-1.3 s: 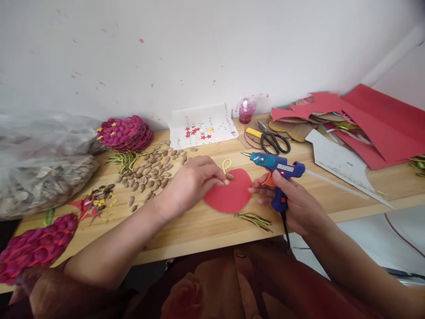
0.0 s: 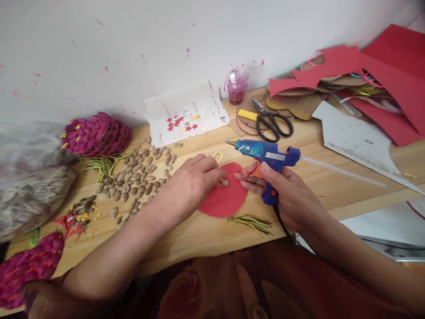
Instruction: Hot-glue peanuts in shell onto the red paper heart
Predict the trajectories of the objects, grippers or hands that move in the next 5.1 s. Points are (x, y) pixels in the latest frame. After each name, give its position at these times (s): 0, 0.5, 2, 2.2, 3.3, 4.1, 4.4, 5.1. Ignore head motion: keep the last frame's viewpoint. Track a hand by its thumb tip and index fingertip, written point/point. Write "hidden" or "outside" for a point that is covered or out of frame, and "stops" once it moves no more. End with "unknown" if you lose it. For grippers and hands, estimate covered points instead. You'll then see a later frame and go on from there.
blue hot glue gun: (271, 159) (271, 157) (268, 158) (268, 158) (268, 167) (266, 170) (265, 188) (269, 243)
peanut in shell: hidden hidden hidden hidden (174, 216) (179, 215) (178, 214) (176, 231)
left hand: (222, 180)/(226, 181) (223, 178)/(227, 181) (222, 177)/(226, 183) (201, 182)/(207, 174) (167, 219)/(168, 219) (173, 214)/(175, 218) (173, 215)/(174, 218) (174, 247)/(180, 238)
right hand: (260, 162)/(253, 169) (258, 163)/(252, 169) (257, 165)/(252, 169) (256, 167)/(251, 169) (257, 171)/(251, 177) (253, 179)/(248, 182) (250, 199)/(242, 199) (251, 262)/(239, 256)

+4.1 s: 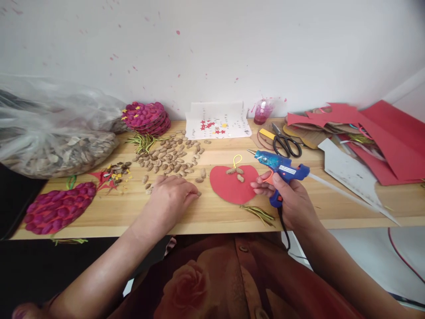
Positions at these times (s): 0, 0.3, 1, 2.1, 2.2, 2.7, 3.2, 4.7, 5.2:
blue hot glue gun: (282, 168) (280, 180) (281, 210) (275, 210) (275, 210) (273, 211) (270, 217) (294, 178) (285, 174)
peanut in shell: (199, 194) (198, 193) (211, 193) (213, 200) (213, 200) (213, 200) (209, 193) (217, 183) (231, 177)
left hand: (194, 192)/(195, 196) (194, 193)/(193, 196) (214, 199)/(208, 203) (214, 203)/(213, 205) (214, 203)/(212, 206) (214, 204)/(211, 207) (209, 196)/(208, 201) (220, 186)/(216, 184) (230, 178)/(228, 180)
right hand: (272, 172)/(265, 177) (267, 186)/(259, 188) (266, 221)/(255, 220) (262, 224)/(259, 240) (261, 223)/(259, 240) (261, 223)/(258, 239) (258, 232)/(256, 246) (283, 182)/(273, 190) (282, 174)/(268, 182)

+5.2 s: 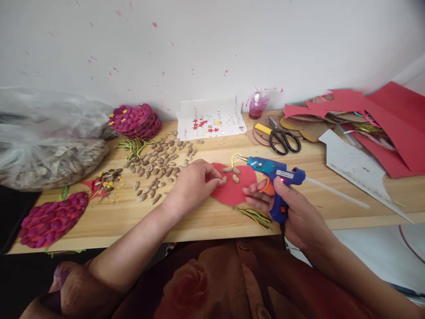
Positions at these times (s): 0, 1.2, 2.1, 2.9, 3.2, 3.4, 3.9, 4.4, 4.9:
blue hot glue gun: (279, 175) (274, 160) (265, 167) (252, 166) (252, 167) (254, 165) (259, 165) (256, 166) (274, 162)
left hand: (222, 180)/(221, 183) (225, 174)/(225, 178) (217, 188)/(230, 174) (222, 191)/(229, 177) (223, 190)/(230, 178) (219, 190)/(228, 178) (215, 187)/(229, 174) (225, 189)/(229, 175) (182, 184)/(190, 168)
right hand: (275, 175)/(262, 184) (269, 161)/(259, 169) (256, 173)/(247, 180) (244, 172)/(234, 171) (244, 172)/(235, 175) (246, 170)/(240, 180) (251, 169)/(244, 180) (246, 172)/(245, 183) (263, 164)/(258, 171)

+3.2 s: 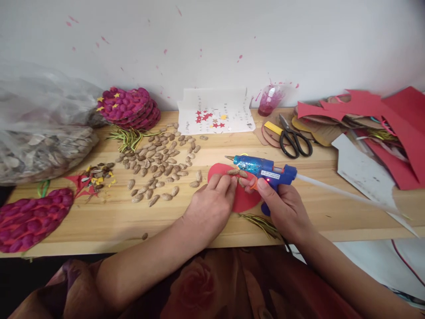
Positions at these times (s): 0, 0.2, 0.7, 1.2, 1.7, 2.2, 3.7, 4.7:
blue hot glue gun: (266, 173) (270, 172) (276, 173) (271, 172) (293, 170) (296, 171) (292, 169) (290, 168)
peanut in shell: hidden hidden hidden hidden hidden (146, 193) (200, 203) (200, 203)
peanut in shell: hidden hidden hidden hidden hidden hidden (162, 162) (192, 195)
left hand: (228, 194)/(236, 181) (224, 193)/(234, 181) (219, 190)/(236, 177) (231, 193)/(235, 177) (186, 188)/(196, 171) (142, 203)/(145, 200) (158, 164)/(165, 163) (186, 195)/(186, 197)
right hand: (257, 179)/(245, 180) (262, 178)/(251, 186) (267, 177)/(256, 187) (259, 178)/(255, 189) (282, 173)/(271, 177) (286, 171)/(277, 178) (277, 176)/(277, 179) (281, 170)/(272, 175)

